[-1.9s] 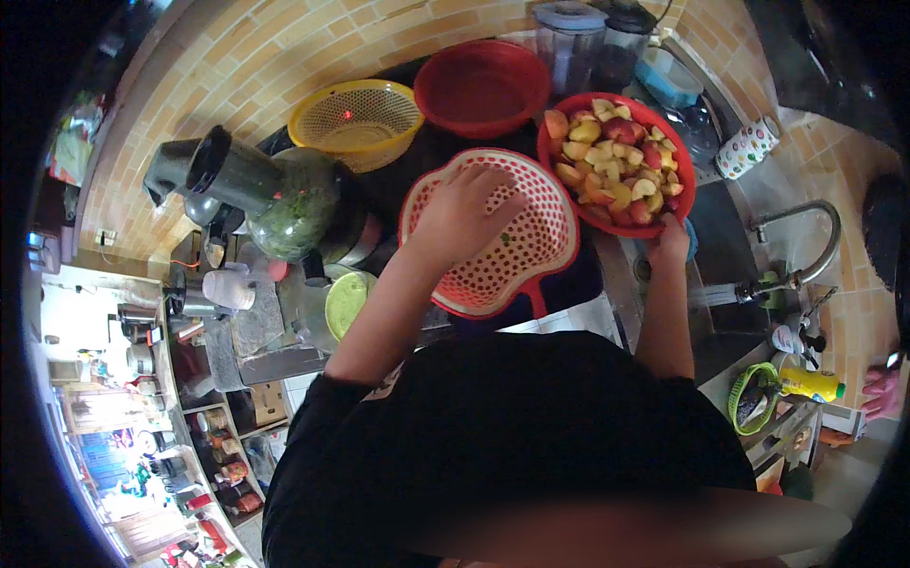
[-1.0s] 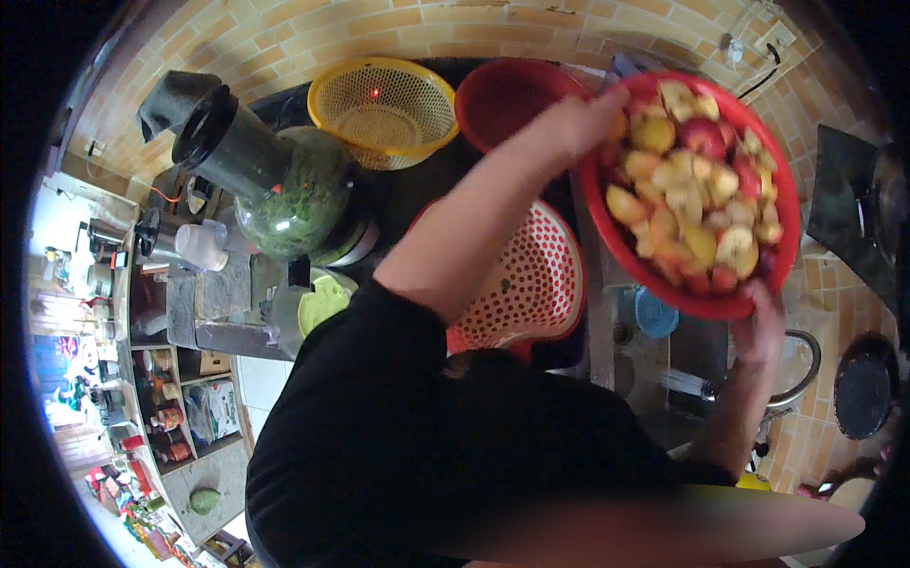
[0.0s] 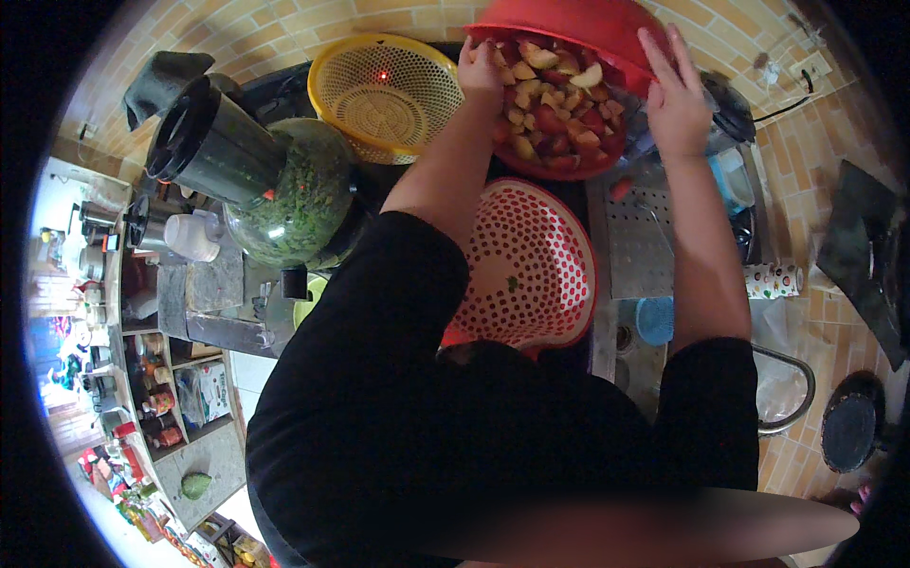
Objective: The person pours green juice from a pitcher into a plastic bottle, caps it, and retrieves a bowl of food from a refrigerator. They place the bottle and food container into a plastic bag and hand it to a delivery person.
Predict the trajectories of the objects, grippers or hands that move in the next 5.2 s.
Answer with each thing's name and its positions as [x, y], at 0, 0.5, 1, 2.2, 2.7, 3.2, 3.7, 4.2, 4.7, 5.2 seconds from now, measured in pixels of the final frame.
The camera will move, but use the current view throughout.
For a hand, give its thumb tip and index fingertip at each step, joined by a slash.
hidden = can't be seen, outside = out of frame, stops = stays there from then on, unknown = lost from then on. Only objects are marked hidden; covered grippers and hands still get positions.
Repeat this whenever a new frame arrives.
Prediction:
bright red plastic basin: [576, 35] [654, 49] [712, 222] [683, 256] stops
left hand: [487, 37]/[476, 29] [554, 57]/[539, 55] [442, 166]/[426, 175] [426, 191]/[425, 190] [438, 158]/[436, 150] [530, 110]/[503, 102] [426, 106]/[421, 102] [438, 125]/[437, 119] [488, 54]/[473, 58] [387, 58]/[340, 38]
right hand: [663, 75]/[640, 23] [723, 78]/[746, 44] [738, 306]/[741, 291] [595, 78]/[607, 62] [590, 65]/[593, 45] [619, 76]/[616, 69] [596, 170]/[606, 164] [589, 156]/[599, 154] [588, 160]/[598, 159] [587, 190]/[595, 182]

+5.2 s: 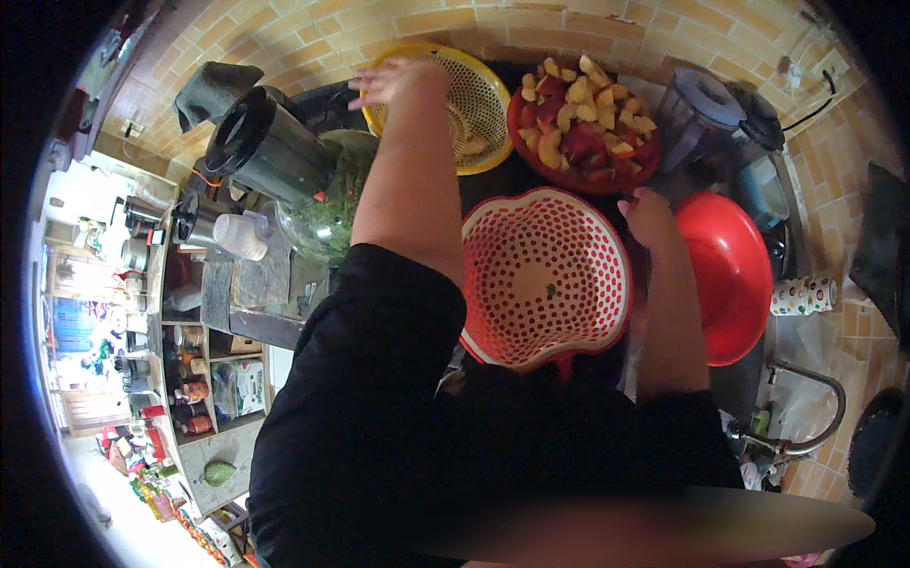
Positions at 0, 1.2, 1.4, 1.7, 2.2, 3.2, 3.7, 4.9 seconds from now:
yellow plastic colander: [448, 111] [584, 38] [596, 56] [615, 97] [587, 111] stops
metal mesh strainer: hidden hidden hidden [645, 400] [645, 400] [628, 377] [638, 388] [699, 430]
left hand: [434, 77]/[389, 56] [614, 66]/[648, 22] [614, 100]/[658, 80] [614, 147]/[648, 139] [571, 174]/[600, 159] [573, 191]/[581, 172] [480, 375]/[501, 354] [459, 395]/[475, 379]
right hand: [627, 206]/[635, 199] [659, 148]/[668, 143] [737, 296]/[747, 292] [708, 429]/[712, 419] [669, 399]/[665, 400] [647, 374]/[647, 384] [652, 394]/[646, 397] [689, 449]/[696, 435]

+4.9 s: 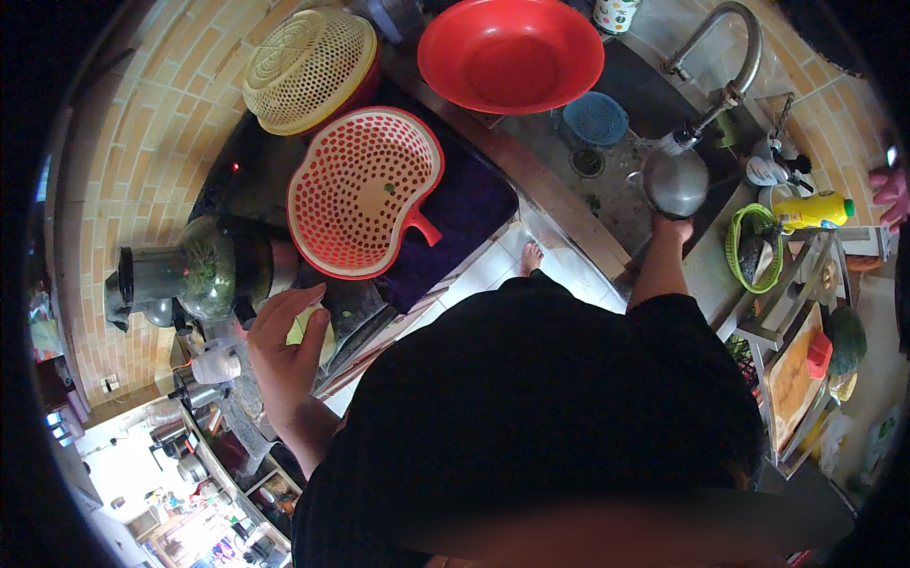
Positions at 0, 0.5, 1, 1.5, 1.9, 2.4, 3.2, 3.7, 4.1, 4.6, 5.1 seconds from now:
yellow plastic colander: [310, 70] [310, 70] [310, 70] [310, 70] [310, 70] [310, 70] [310, 70] [310, 70] [310, 70] [301, 70] [280, 61]
metal mesh strainer: [674, 180] [682, 162] [600, 133] [657, 81] [638, 161] [355, 197] hidden hidden [355, 200] stops
apple wedge: hidden hidden hidden hidden [301, 251] [301, 251] [288, 234] [280, 223] [388, 55] [386, 49] [346, 72]
left hand: [319, 312]/[313, 290] [319, 309]/[313, 284] [320, 299]/[313, 276] [327, 371]/[317, 368] [304, 445]/[301, 446] [335, 482]/[333, 476] [424, 527]/[417, 524] [396, 519]/[389, 514] [258, 374]/[240, 359] [337, 120]/[339, 118] [310, 102]/[311, 90]
right hand: [690, 205]/[684, 190] [695, 182]/[685, 172] [639, 115]/[639, 117] [680, 70]/[690, 75] [643, 90]/[651, 97] [369, 165]/[361, 150] [323, 222]/[328, 200] [282, 234]/[282, 216] [389, 44]/[390, 49] [395, 46]/[395, 39] [352, 85]/[354, 64]

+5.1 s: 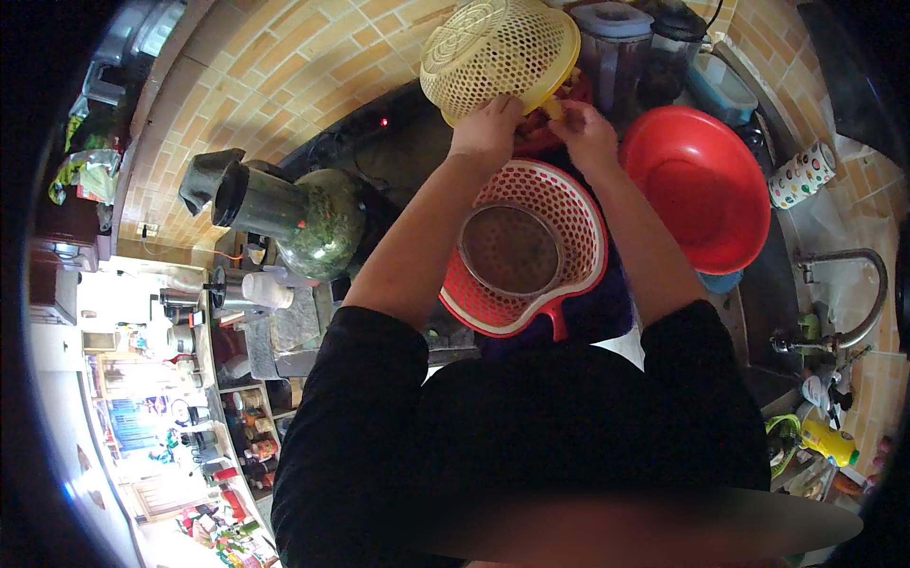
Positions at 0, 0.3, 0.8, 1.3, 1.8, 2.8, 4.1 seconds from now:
yellow plastic colander: [499, 60] [504, 68] [508, 84] [462, 130] [462, 130] hidden hidden
clear juice pitcher: [372, 328] [372, 328] [372, 328] [372, 328] [417, 302] [190, 358] [199, 455]
left hand: [511, 123]/[516, 111] [521, 134]/[528, 125] [526, 164]/[537, 134] [286, 469]/[280, 466] [299, 537]/[305, 531] [236, 488]/[237, 496] [225, 485]/[219, 484]
right hand: [552, 126]/[564, 106] [551, 133]/[552, 116] [583, 172]/[587, 163] [419, 397]/[413, 373] [368, 303]/[387, 290] [168, 365]/[180, 368] [180, 448]/[178, 449]

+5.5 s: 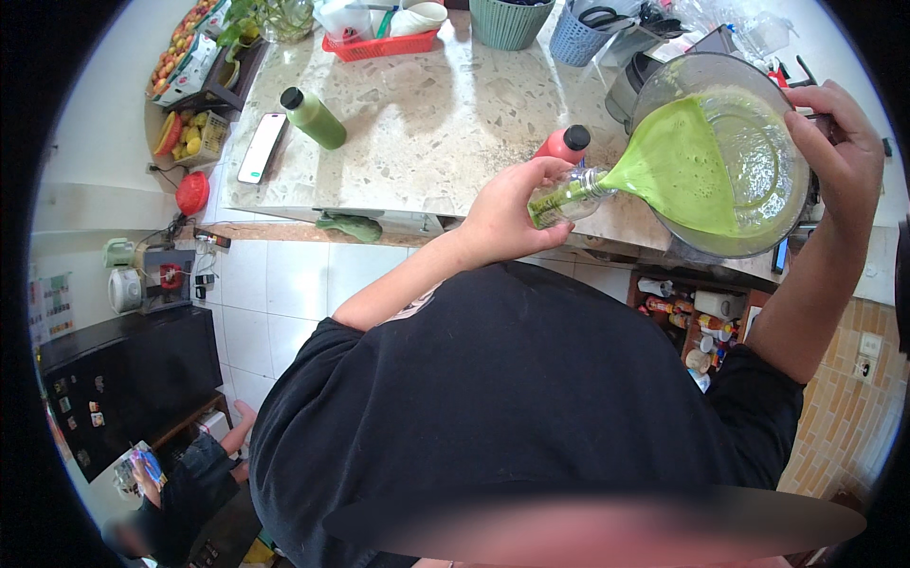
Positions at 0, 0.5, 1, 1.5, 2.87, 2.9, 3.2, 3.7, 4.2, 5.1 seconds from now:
clear juice pitcher: [718, 156] [726, 151] [732, 147] [731, 135] [696, 95] [695, 95] [681, 96] [617, 115] [612, 63] [653, 186]
clear plastic bottle: [566, 197] [567, 202] [565, 200] [568, 195] [561, 183] [560, 183] [560, 181] [562, 179] [559, 169] [372, 265]
left hand: [567, 225]/[563, 171] [568, 228]/[565, 174] [570, 229]/[563, 171] [569, 223]/[564, 168] [561, 214]/[553, 156] [561, 214]/[553, 155] [562, 214]/[554, 154] [564, 211]/[555, 153] [568, 203]/[557, 145] [407, 276]/[354, 247]
right hand: [797, 117]/[793, 100] [805, 110]/[801, 89] [811, 106]/[806, 81] [814, 88]/[805, 55] unknown

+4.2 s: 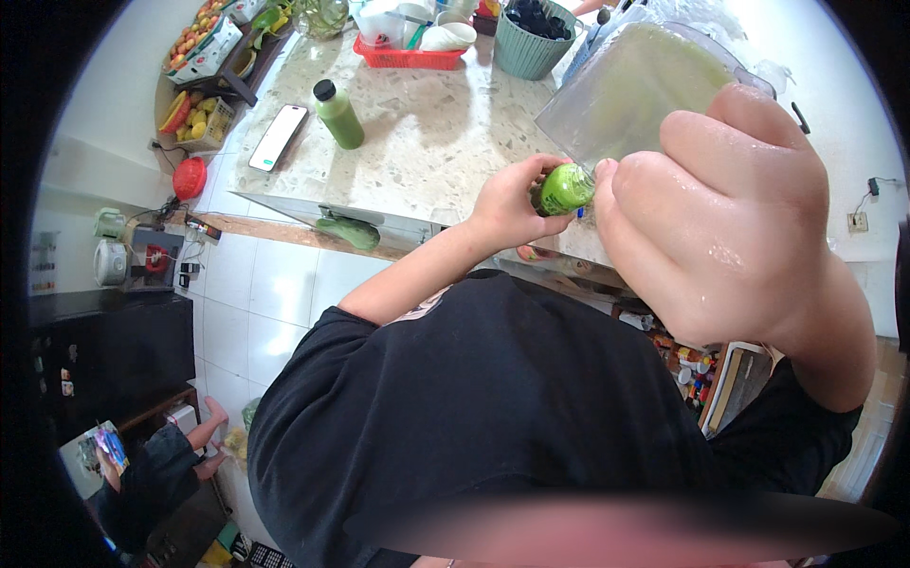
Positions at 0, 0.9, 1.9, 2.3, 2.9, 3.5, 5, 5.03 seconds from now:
clear juice pitcher: [647, 92] [643, 216] hidden hidden hidden hidden hidden hidden
clear plastic bottle: [566, 189] [385, 256] [166, 488] [134, 488] [121, 491] [126, 479] [131, 437] [132, 439]
black lower refrigerator door: [154, 348] [154, 348] [154, 348] [154, 348] [138, 354] [130, 364] [98, 347] [98, 347]
left hand: [572, 220]/[565, 167] [415, 275]/[366, 241] [167, 478]/[161, 494] [134, 480]/[132, 498] [122, 483]/[119, 498] [126, 472]/[124, 485] [132, 431]/[128, 437] [133, 431]/[130, 437]
right hand: [665, 229]/[628, 178] [684, 226]/[684, 227] [257, 259]/[269, 263] [114, 391]/[112, 386] [122, 428]/[122, 424] [140, 428]/[142, 425] [98, 352]/[98, 348] [104, 354]/[105, 351]

